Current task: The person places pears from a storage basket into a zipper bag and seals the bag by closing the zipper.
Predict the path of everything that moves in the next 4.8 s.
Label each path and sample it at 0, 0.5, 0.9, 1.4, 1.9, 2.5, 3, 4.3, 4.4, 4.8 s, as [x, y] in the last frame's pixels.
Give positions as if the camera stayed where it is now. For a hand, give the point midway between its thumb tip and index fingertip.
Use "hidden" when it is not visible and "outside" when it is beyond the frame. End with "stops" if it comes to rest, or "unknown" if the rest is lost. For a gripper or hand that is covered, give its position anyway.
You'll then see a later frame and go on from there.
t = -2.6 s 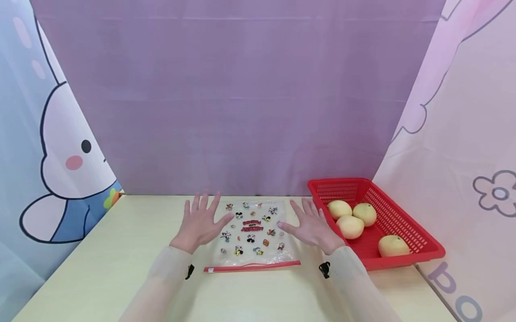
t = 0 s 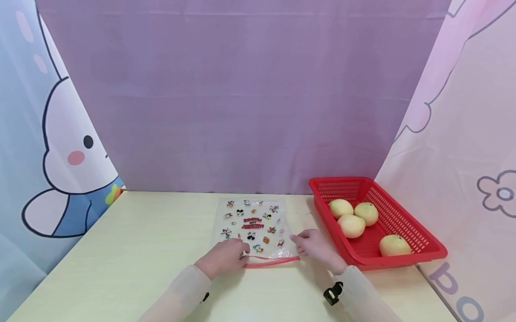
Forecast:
left hand: [246, 259] [244, 252] [248, 248] [252, 246] [256, 242] [257, 232] [252, 217] [232, 208] [234, 207] [239, 204]
right hand: [291, 241] [292, 251] [284, 250] [275, 245] [277, 237] [276, 232] [279, 230] [291, 216] [291, 214] [290, 208]

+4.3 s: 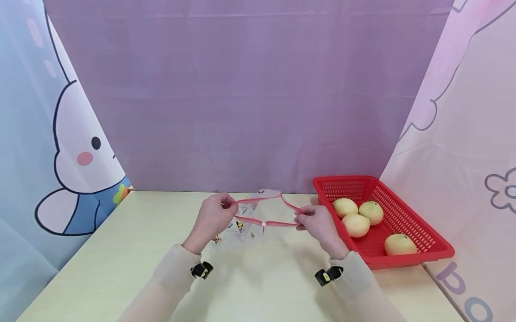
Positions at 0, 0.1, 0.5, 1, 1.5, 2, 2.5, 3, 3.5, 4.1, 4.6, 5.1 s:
left hand: [235, 207] [237, 205] [243, 203] [239, 201] [232, 198] [241, 197] [244, 197] [248, 199] stops
right hand: [295, 215] [294, 213] [293, 207] [297, 199] [302, 192] [294, 192] [292, 194] [292, 198] [295, 201] [309, 208] [327, 208] [340, 206]

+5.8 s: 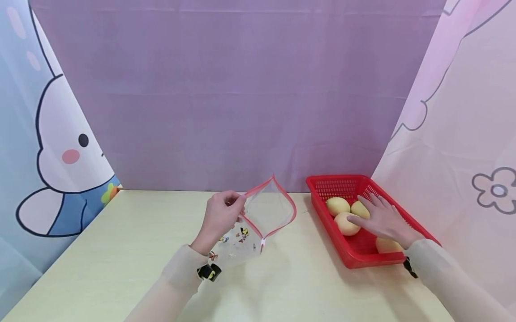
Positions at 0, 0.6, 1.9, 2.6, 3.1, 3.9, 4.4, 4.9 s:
pale yellow pear: [389, 245] [389, 245] hidden [379, 234] [375, 227] [367, 220] [362, 210] [353, 206]
right hand: [352, 209] [362, 219] unknown

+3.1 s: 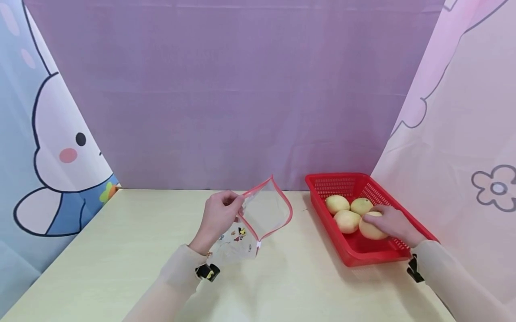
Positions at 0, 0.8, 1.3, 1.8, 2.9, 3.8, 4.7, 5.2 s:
pale yellow pear: [374, 225] [367, 219] [361, 209] [352, 206] [332, 197] [312, 198] [285, 201] [274, 205]
right hand: [364, 215] [357, 208] [352, 199] [345, 194] [328, 185] [307, 186] [276, 192] [264, 198]

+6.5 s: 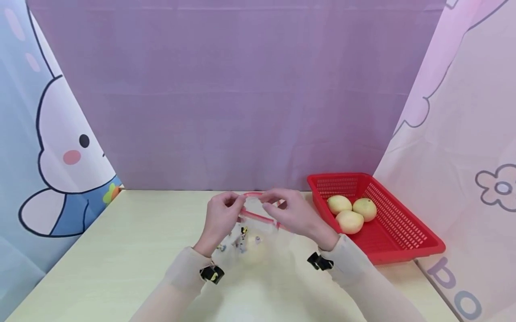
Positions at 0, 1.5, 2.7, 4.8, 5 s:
pale yellow pear: [253, 245] [233, 236] stops
right hand: [260, 203] [284, 199] [318, 190] [340, 227] [340, 224]

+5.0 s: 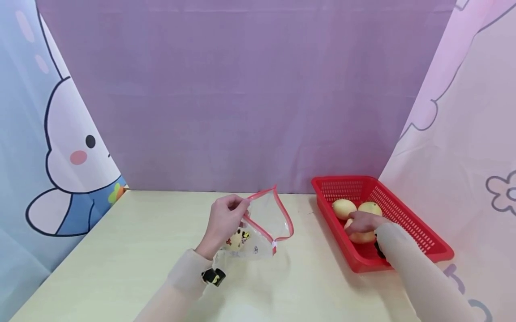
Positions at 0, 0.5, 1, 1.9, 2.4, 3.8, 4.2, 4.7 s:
pale yellow pear: [360, 231] [357, 223] [355, 214] [349, 203] [344, 198] [313, 198] [303, 200] [291, 209]
right hand: [345, 228] [342, 220] [341, 212] [340, 205] [335, 196] [303, 194] [293, 197] [282, 205]

